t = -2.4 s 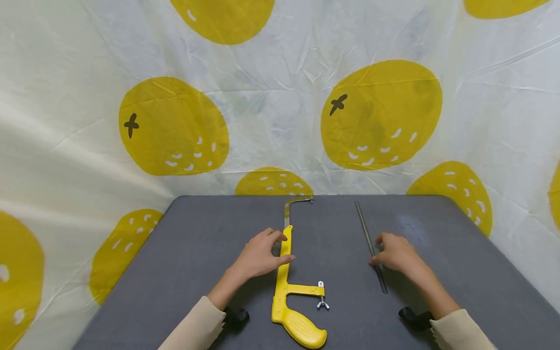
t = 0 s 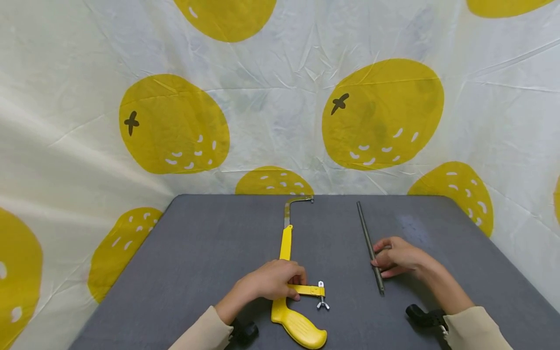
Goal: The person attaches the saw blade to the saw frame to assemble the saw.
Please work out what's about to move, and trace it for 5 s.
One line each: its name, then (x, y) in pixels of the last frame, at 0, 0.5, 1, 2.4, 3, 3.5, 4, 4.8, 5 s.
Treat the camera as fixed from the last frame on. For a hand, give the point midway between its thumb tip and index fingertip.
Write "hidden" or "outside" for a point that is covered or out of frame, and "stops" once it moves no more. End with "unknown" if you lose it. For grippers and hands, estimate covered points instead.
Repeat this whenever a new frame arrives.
thin metal saw blade: (370, 246) (363, 243) (348, 239) (329, 242) (329, 241) (329, 241) (328, 240) (321, 239) (319, 239)
right hand: (382, 258) (374, 254) (359, 255) (340, 256) (340, 254) (340, 253) (339, 253) (332, 257) (330, 258)

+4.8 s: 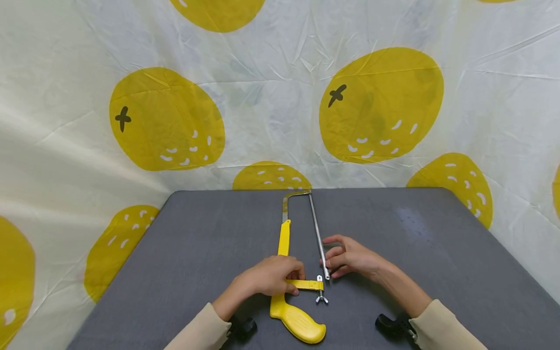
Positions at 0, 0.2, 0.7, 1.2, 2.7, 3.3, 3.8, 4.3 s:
right hand: (330, 253) (328, 255) (326, 253) (325, 254) (325, 258) (328, 269) (336, 289) (338, 301)

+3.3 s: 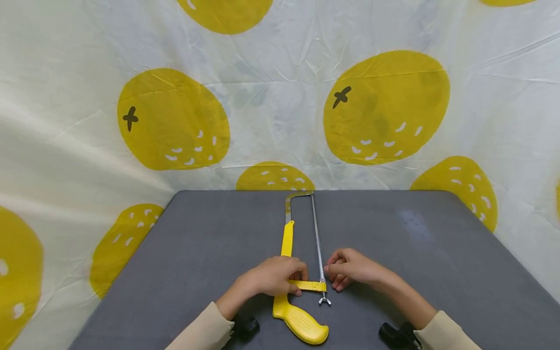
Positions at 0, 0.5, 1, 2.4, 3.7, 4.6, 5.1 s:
right hand: (330, 270) (338, 290) (339, 302) (338, 308) stops

